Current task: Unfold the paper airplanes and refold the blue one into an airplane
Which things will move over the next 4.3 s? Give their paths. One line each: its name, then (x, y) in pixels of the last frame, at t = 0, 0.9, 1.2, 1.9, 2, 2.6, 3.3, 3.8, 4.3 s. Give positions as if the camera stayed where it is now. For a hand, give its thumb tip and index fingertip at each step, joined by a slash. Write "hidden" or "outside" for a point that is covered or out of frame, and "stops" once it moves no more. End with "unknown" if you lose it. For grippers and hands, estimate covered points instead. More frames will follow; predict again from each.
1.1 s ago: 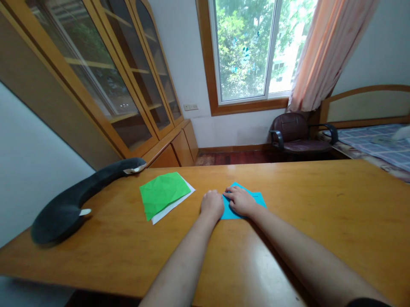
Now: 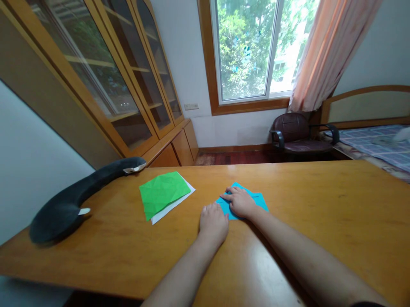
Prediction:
blue origami paper: (238, 205) (239, 204) (239, 204) (240, 208) (239, 209) (243, 211) stops
left hand: (226, 213)/(219, 208) (234, 215)/(224, 198) (235, 215)/(224, 199) (231, 195)/(231, 198) (236, 195)/(236, 198) (242, 199)/(248, 197) (242, 199)/(250, 197) (243, 200)/(250, 198) (246, 201)/(255, 199)
right hand: (230, 201)/(220, 196) (235, 202)/(225, 189) (243, 191)/(240, 190) (246, 193)/(244, 195) (246, 193)/(244, 195) (253, 193)/(251, 190) (253, 194)/(252, 191) (253, 195)/(252, 191) (254, 193)/(254, 194)

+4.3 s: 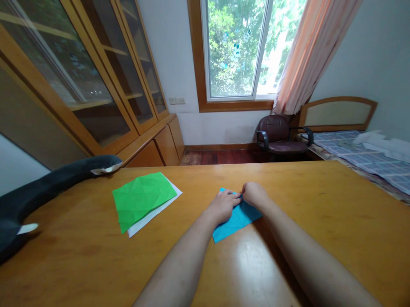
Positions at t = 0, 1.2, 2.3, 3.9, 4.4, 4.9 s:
left hand: (237, 204)/(246, 201) (238, 204)/(245, 197) (241, 207)/(245, 197) (240, 207)/(244, 197) (240, 206)/(240, 196) (231, 196)/(229, 196)
right hand: (244, 195)/(244, 195) (250, 210)/(243, 203) (258, 207)/(255, 206) unknown

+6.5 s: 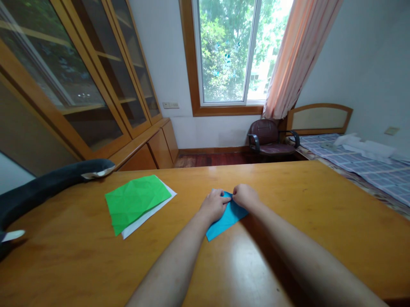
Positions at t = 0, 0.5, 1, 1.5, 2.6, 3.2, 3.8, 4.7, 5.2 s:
blue origami paper: (226, 213) (225, 214) (226, 213) (227, 213) (228, 213) (224, 214) (225, 214) (218, 200) (216, 198)
left hand: (229, 202)/(232, 201) (223, 197)/(224, 201) (221, 198)/(220, 197) (221, 198)/(220, 197) (222, 198)/(220, 197) (216, 198)/(218, 196) (218, 197)/(219, 196) (226, 203)/(227, 203) (224, 198)/(227, 199)
right hand: (235, 197)/(235, 197) (234, 200)/(231, 202) (237, 200)/(233, 199) (245, 210)/(240, 208) unknown

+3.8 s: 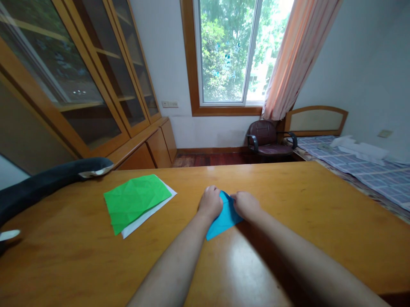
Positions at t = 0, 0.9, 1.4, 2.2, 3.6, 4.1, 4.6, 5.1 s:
blue origami paper: (225, 213) (218, 199) (216, 197) (217, 191) (214, 194) stops
left hand: (219, 197)/(220, 196) (226, 202)/(227, 202) (224, 197)/(227, 198) (216, 199)/(214, 203) (215, 201)/(213, 206) (214, 202)/(211, 207) (213, 197)/(210, 202) (215, 200)/(213, 203)
right hand: (236, 201)/(232, 203) (233, 210)/(225, 213) (231, 206)/(227, 209) (229, 201)/(226, 204) (224, 209)/(219, 204) (226, 198)/(223, 203) (228, 198)/(227, 203) (228, 201)/(228, 206)

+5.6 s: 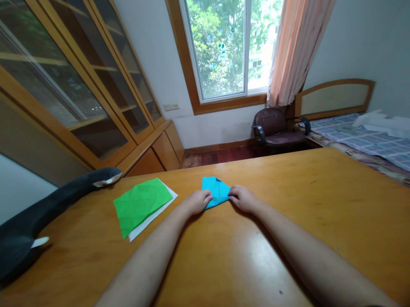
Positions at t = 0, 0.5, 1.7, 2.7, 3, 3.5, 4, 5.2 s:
blue origami paper: (215, 192) (216, 190) (216, 189) (217, 189) (217, 189) (219, 192) (223, 198) (224, 198)
left hand: (213, 197)/(210, 202) (212, 194)/(210, 198) (216, 192)/(213, 198) (214, 193)/(213, 194) (215, 194)/(213, 194) (212, 193)/(209, 196) (218, 198)/(221, 196) (220, 200)/(221, 190)
right hand: (230, 197)/(228, 199) (228, 194)/(229, 200) (228, 193)/(230, 198) (229, 194)/(229, 196) (228, 195)/(226, 197) (223, 207)/(224, 209) (226, 203)/(224, 205) (227, 205)/(223, 199)

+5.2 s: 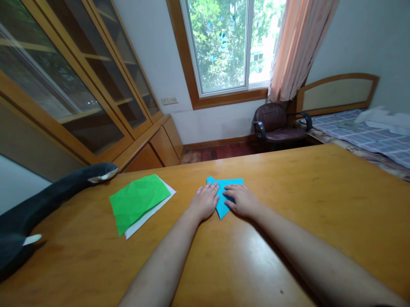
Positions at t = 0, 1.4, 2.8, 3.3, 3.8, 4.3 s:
blue origami paper: (223, 194) (224, 193) (228, 206) stops
left hand: (219, 197)/(220, 187) (218, 194)/(219, 183) (217, 194)/(218, 195) (202, 197)/(205, 198) (202, 197)/(202, 200) (203, 198)/(203, 202)
right hand: (226, 202)/(223, 196) (224, 201)/(227, 201) (221, 201)/(216, 188) (221, 202)/(215, 191) (218, 196)/(209, 192) (217, 201)/(209, 193)

